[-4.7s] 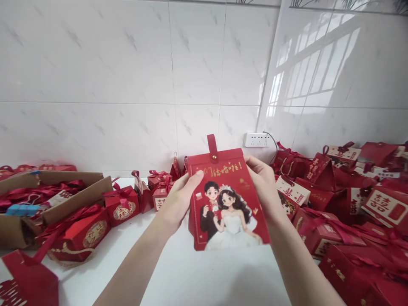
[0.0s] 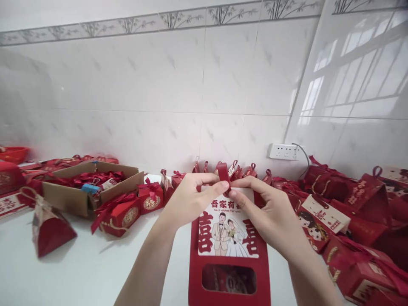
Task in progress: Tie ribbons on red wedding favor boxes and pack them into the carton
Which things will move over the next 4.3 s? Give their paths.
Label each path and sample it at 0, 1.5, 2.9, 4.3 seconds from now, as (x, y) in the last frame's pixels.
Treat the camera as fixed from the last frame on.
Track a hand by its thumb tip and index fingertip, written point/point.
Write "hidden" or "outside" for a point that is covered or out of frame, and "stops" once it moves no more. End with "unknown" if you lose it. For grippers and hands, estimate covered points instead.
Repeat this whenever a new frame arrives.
red window favor box with white wedding label: (229, 247) (228, 237) (231, 245) (231, 249)
left hand: (228, 182)/(225, 196) (221, 176)/(219, 195) (222, 176)/(222, 195) (226, 180)/(226, 195)

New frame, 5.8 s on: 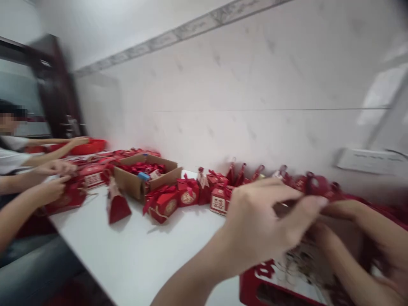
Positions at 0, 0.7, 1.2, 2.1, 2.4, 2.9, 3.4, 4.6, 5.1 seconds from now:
red window favor box with white wedding label: (300, 268) (331, 280) hidden outside outside outside outside outside outside
left hand: (321, 199)/(314, 221) (320, 193)/(310, 213) outside outside outside outside outside outside outside

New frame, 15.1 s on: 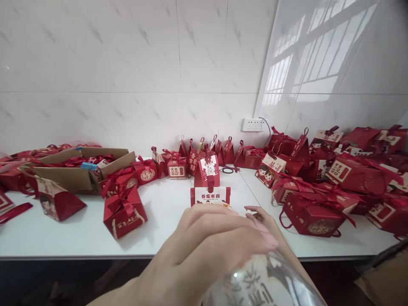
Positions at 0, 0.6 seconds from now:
clear plastic drink bottle: (255, 268) (241, 245)

